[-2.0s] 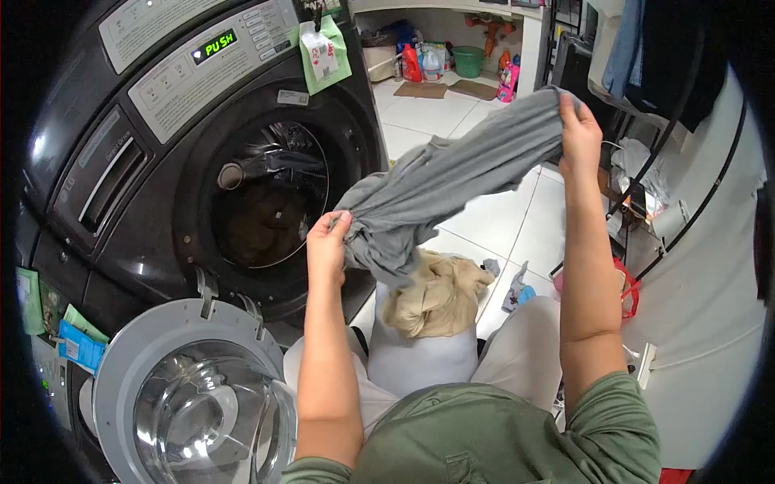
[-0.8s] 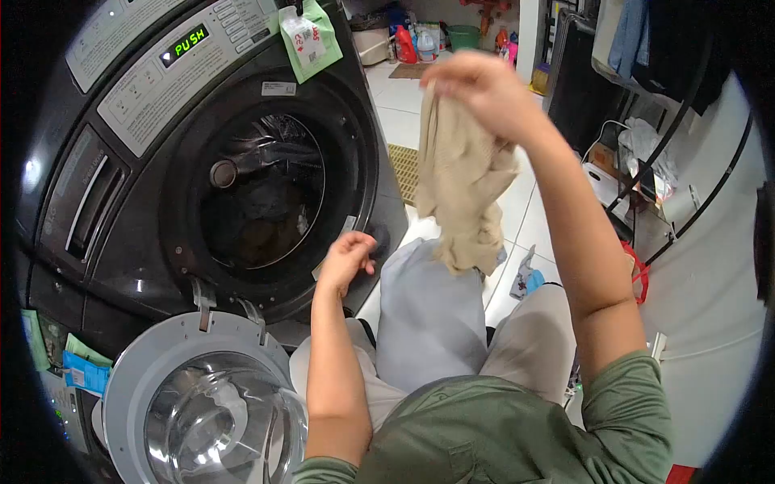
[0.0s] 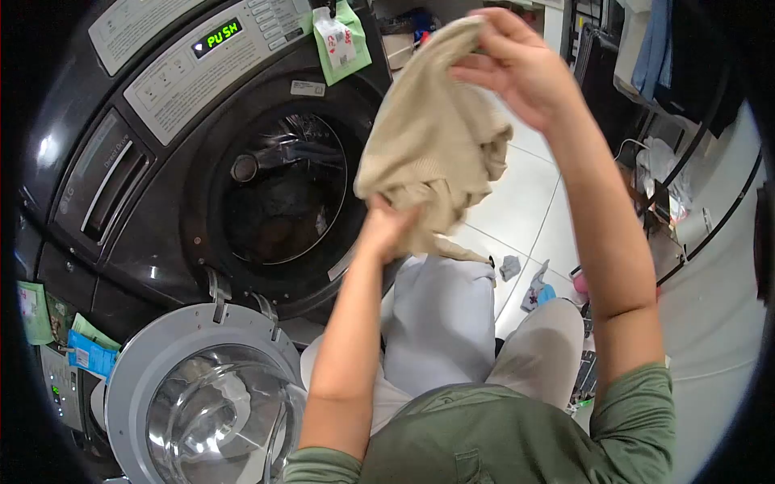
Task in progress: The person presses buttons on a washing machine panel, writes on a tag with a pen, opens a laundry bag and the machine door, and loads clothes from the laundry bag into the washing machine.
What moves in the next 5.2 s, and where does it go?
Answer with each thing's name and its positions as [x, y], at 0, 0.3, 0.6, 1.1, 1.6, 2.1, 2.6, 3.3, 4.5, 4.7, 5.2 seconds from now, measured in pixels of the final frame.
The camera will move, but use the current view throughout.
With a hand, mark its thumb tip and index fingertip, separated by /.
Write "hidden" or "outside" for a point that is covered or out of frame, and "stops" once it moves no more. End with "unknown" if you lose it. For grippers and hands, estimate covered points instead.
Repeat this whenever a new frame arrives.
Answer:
beige long-sleeved top: [434, 145] [401, 239] [417, 273] [304, 200] [310, 210] [306, 221] stops
light gray laundry bag: [438, 324] [438, 324] [438, 324] [443, 305] [440, 305] [447, 300] [453, 314] [446, 319] [447, 310] [449, 324] [447, 352]
charcoal garment: hidden hidden hidden hidden hidden hidden hidden hidden [405, 237] [416, 267] [401, 273]
left hand: [404, 192]/[390, 175] [343, 191]/[352, 172] [379, 232]/[384, 228] [387, 213]/[385, 208] [367, 203]/[366, 193] [394, 249]/[395, 245] [411, 306]/[420, 318] [424, 310]/[421, 322] [417, 309]/[409, 316] [423, 339]/[413, 330] [425, 366]/[421, 359]
right hand: [488, 27]/[466, 17] [433, 277]/[413, 226] [409, 226]/[395, 201] [446, 265]/[456, 257] [445, 264]/[452, 263] [494, 222]/[495, 229] [489, 292]/[484, 301] [479, 290]/[477, 299] [457, 327]/[469, 332] [463, 364]/[483, 362] [459, 317]/[469, 313]

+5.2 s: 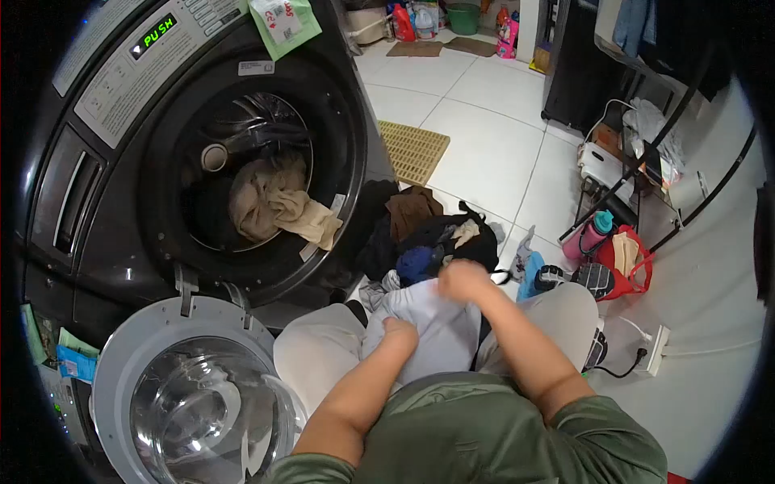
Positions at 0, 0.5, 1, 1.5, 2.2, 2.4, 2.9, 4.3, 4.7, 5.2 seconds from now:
blue garment with black trim: [417, 263] [417, 263] [399, 235] [426, 121] [419, 240] [436, 265] [256, 137] [220, 177] stops
black pants: [475, 246] [475, 246] [475, 246] [475, 246] [475, 246] [473, 248] [472, 251] [324, 32] [371, 210] [405, 217]
left hand: [407, 344]/[404, 337] [428, 352]/[424, 340] [403, 290]/[384, 291] [363, 174]/[372, 164] [409, 220]/[390, 200] [443, 258]/[422, 228] [254, 165]/[249, 161] [387, 81]/[354, 61] [321, 83]/[296, 46] [313, 178]/[303, 170]
right hand: [436, 291]/[448, 285] [449, 297]/[468, 287] [415, 181]/[416, 169] outside [413, 242]/[406, 212] [417, 220]/[422, 209] [471, 262]/[483, 238] unknown

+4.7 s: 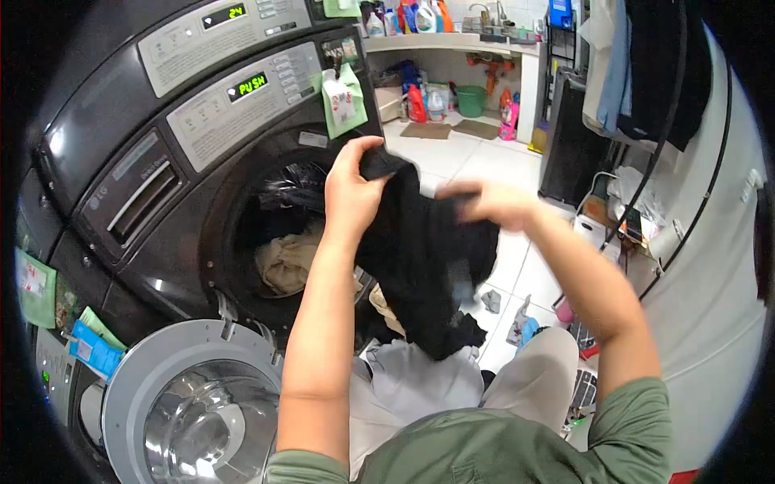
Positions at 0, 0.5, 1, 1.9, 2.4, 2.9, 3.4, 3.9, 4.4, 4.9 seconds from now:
black pants: [426, 260] [440, 271] [442, 225] [509, 221] [432, 277] [451, 307] [472, 282] [430, 292] [410, 316] [440, 346]
left hand: [388, 171]/[375, 141] [358, 241]/[349, 234] [331, 170]/[324, 160] [483, 298]/[473, 278] [419, 234]/[422, 229] [500, 341]/[491, 336] [410, 330]/[399, 297] [291, 285]/[322, 260] [425, 289]/[415, 283] [483, 294]/[476, 286]
right hand: [457, 214]/[447, 198] [515, 242]/[492, 228] [534, 140]/[525, 138] [518, 64]/[518, 68] [435, 274]/[430, 271] [434, 341]/[437, 340] [558, 253]/[552, 241] [604, 180]/[599, 180] [429, 346]/[419, 318] [473, 394]/[457, 369]

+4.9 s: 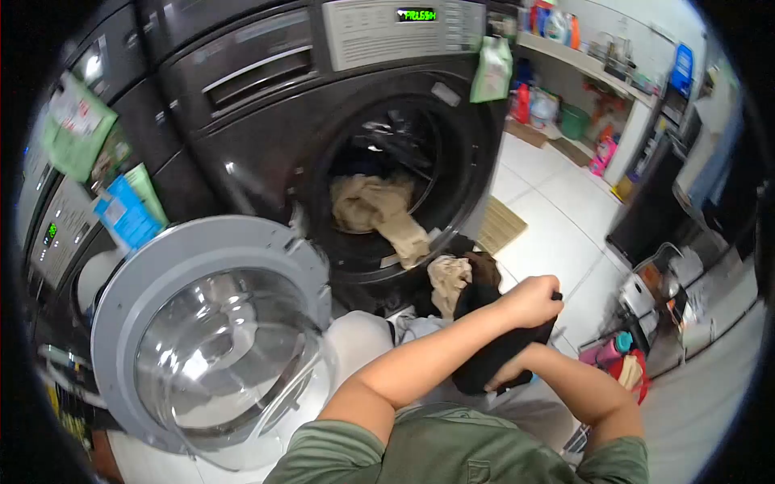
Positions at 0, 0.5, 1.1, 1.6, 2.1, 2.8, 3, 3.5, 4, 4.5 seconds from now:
black pants: [499, 339] [606, 217] [442, 296] [381, 145] [381, 145] hidden hidden hidden hidden hidden
beige garment: [448, 281] [448, 281] [449, 281] [451, 281] [489, 203] [416, 211] [394, 145] [402, 162] stops
black printed garment: hidden hidden hidden hidden [489, 268] [489, 268] [489, 268] [498, 285] [378, 167] [376, 154]
dark gray garment: hidden hidden hidden hidden hidden hidden [476, 282] [476, 282] [476, 282] [473, 319]
left hand: [562, 305]/[556, 296] [589, 305]/[580, 273] [353, 211]/[360, 207] [375, 210]/[377, 204] [431, 208]/[432, 208] [399, 192]/[381, 174] [385, 194]/[374, 180] [389, 195]/[391, 187] [404, 188]/[371, 171] [399, 195]/[399, 188]
right hand: [496, 397]/[489, 367] [653, 134]/[647, 115] [435, 261]/[430, 256] [465, 302]/[455, 285] [528, 183]/[524, 175] [404, 191]/[402, 183] [432, 161]/[428, 163] [487, 273]/[477, 271] [420, 129]/[421, 120] [475, 329]/[481, 321]

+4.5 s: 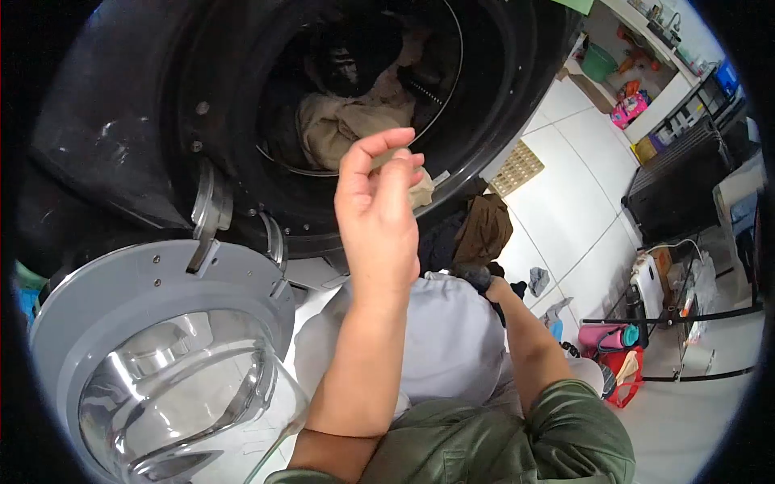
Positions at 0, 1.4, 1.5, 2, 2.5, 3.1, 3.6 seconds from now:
dark gray garment: [475, 278] [429, 63] [435, 62] hidden hidden hidden hidden
navy garment: [511, 294] [511, 294] [511, 294] [488, 279] [645, 217] [402, 99] [356, 106]
left hand: [402, 152]/[404, 135] [366, 160]/[338, 122] [368, 156]/[354, 127] [420, 161]/[422, 141] [529, 277]/[521, 217] [399, 173]/[381, 133] [388, 162]/[385, 138]
right hand: [477, 292]/[483, 282] [467, 53]/[454, 49] [457, 148]/[451, 148] [487, 285]/[496, 282] [722, 179]/[694, 136] [427, 79]/[412, 44] [482, 231]/[479, 234]

